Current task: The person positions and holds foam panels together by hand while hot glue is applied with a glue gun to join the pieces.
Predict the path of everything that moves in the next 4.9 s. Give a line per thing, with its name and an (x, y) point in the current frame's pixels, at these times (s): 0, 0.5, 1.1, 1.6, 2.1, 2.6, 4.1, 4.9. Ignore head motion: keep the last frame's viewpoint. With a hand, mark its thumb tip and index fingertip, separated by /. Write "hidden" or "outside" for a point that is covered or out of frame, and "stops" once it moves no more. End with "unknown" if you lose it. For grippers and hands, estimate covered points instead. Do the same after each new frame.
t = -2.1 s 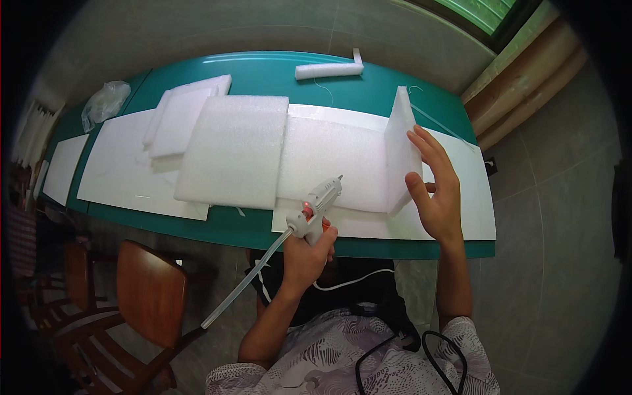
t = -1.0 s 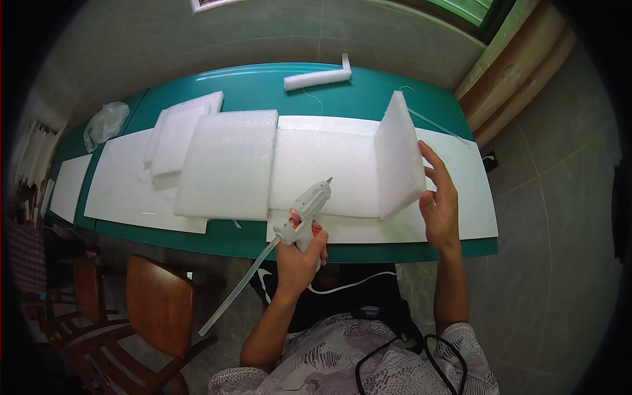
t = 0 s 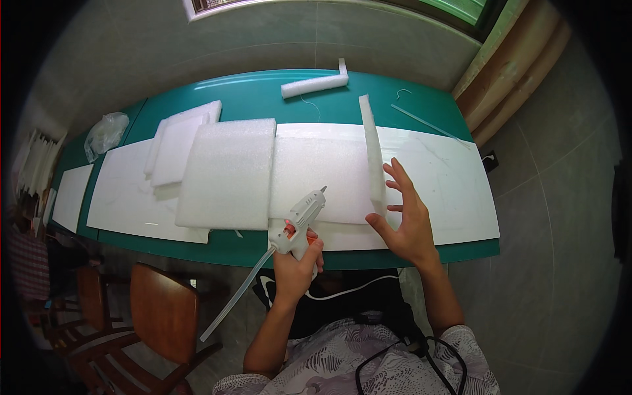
white hot glue gun: (300, 220) (300, 220) (298, 220) (319, 236) (295, 241) (289, 239) (316, 242) (360, 223)
small white foam panel: (373, 160) (373, 160) (373, 160) (373, 160) (373, 160) (405, 162) stops
left hand: (319, 240)/(314, 236) (319, 241)/(313, 235) (316, 240)/(311, 234) (333, 259)/(331, 246) (308, 262)/(310, 250) (300, 259)/(302, 248) (336, 268)/(322, 247) (173, 186)/(173, 184)
right hand: (364, 216)/(394, 160) (366, 220)/(399, 168) (390, 234)/(421, 194) (333, 291)/(336, 249) (409, 218)/(438, 169) (385, 222)/(428, 165) (329, 302)/(330, 260) (355, 254)/(358, 239)

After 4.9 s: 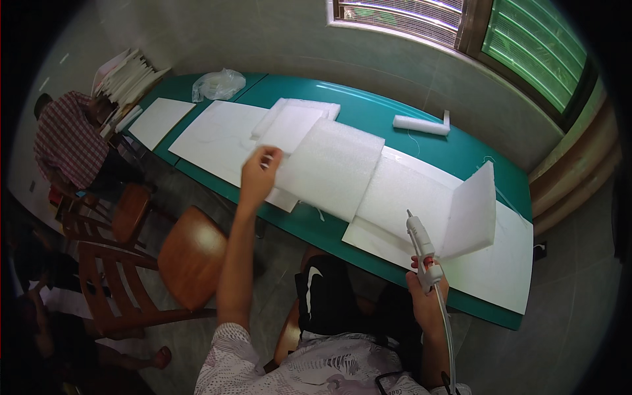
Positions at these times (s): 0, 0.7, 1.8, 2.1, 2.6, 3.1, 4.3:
white hot glue gun: (423, 250) (410, 256) (399, 257) (391, 258) (393, 259) (405, 261) (410, 255)
small white foam panel: (290, 128) (263, 118) (246, 143) (232, 146) (239, 121) (363, 191) (336, 242)
left hand: (280, 155)/(278, 154) (254, 122)/(244, 120) (268, 133)/(252, 119) (234, 136)/(210, 135) (223, 98)/(218, 93) (370, 162)/(369, 151) (321, 219)/(325, 206)
right hand: (409, 273)/(416, 263) (399, 279)/(411, 268) (390, 281)/(402, 271) (388, 280)/(399, 267) (387, 287)/(396, 264) (398, 283)/(410, 268) (401, 275)/(412, 260)

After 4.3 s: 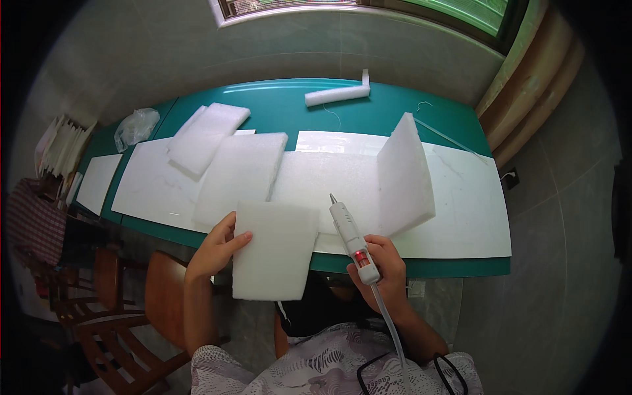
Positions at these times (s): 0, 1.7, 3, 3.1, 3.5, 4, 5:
white hot glue gun: (354, 242) hidden (338, 171) (333, 161) (326, 136) stops
small white foam panel: (275, 251) (290, 203) (237, 206) (234, 207) (247, 186) (255, 192) (255, 193)
left hand: (251, 233)/(255, 217) (284, 172)/(289, 163) (207, 188)/(208, 174) (206, 187)/(206, 175) (220, 171)/(216, 157) (228, 178)/(226, 166) (228, 178)/(226, 168)

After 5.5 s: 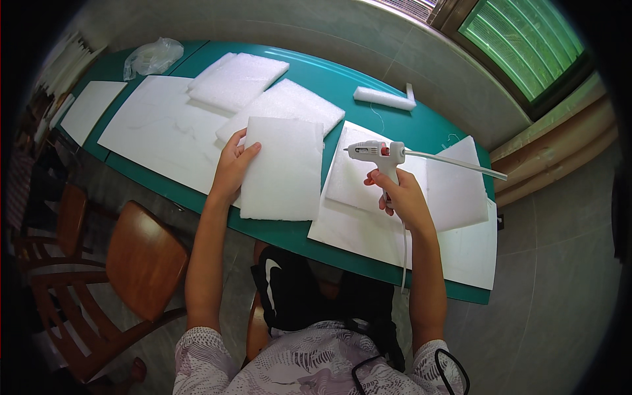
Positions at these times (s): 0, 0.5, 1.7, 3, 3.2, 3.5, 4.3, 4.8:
white hot glue gun: (379, 155) (377, 161) (378, 186) (376, 199) (380, 201) (377, 201) (398, 200) (403, 201)
small white foam panel: (282, 169) (282, 169) (281, 169) (284, 169) (287, 167) (278, 167) (285, 140) (316, 129)
left hand: (260, 144)/(256, 131) (259, 144)/(255, 131) (259, 144)/(255, 131) (262, 145)/(258, 132) (265, 143)/(261, 130) (257, 143)/(254, 131) (277, 114)/(266, 88) (324, 102)/(317, 71)
right hand: (376, 172)/(372, 178) (374, 179)/(373, 189) (377, 204)/(373, 211) (378, 220)/(377, 225) (380, 219)/(376, 224) (379, 219)/(372, 224) (394, 221)/(384, 219) (396, 223)/(386, 221)

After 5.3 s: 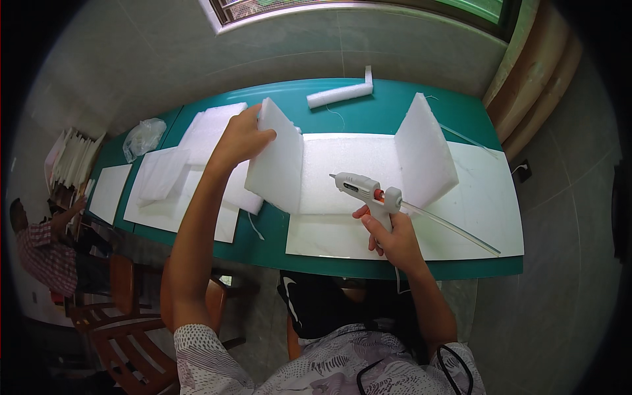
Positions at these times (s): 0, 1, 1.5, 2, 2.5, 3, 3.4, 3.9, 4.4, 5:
small white foam panel: (276, 158) (288, 161) (290, 162) (289, 162) stops
left hand: (270, 133)/(264, 106) (289, 137)/(283, 94) (293, 137)/(288, 94) unknown

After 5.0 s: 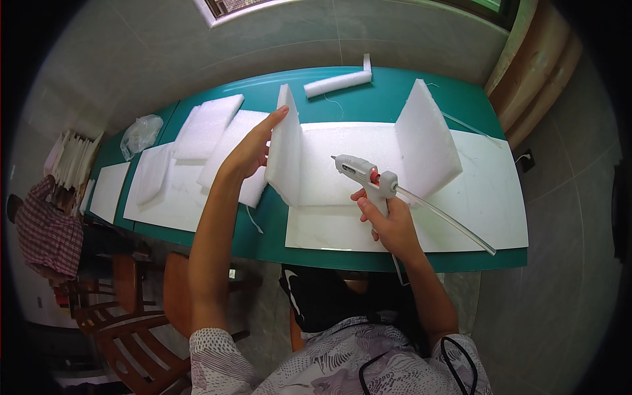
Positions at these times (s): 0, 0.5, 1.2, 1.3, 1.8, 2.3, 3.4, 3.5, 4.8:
white hot glue gun: (365, 175) (368, 175) (354, 130) (347, 126) (327, 118) (322, 115) (323, 116) (324, 117) (341, 122)
small white foam panel: (285, 147) (287, 147) (281, 147) (280, 147) (283, 146) (283, 147) (287, 146) (286, 145) (305, 144)
left hand: (286, 108)/(279, 119) (291, 108)/(280, 117) (272, 110)/(289, 121) (272, 110)/(288, 122) (272, 108)/(292, 122) (273, 107)/(303, 129) (280, 108)/(290, 120) (278, 108)/(289, 120) (277, 144)/(283, 136)
right hand: (360, 200)/(356, 199) (362, 202)/(358, 201) (338, 145)/(338, 147) (332, 140)/(332, 141) (312, 127)/(311, 126) (306, 127)/(305, 125) (305, 129)/(308, 128) (306, 129)/(309, 128) (322, 134)/(324, 131)

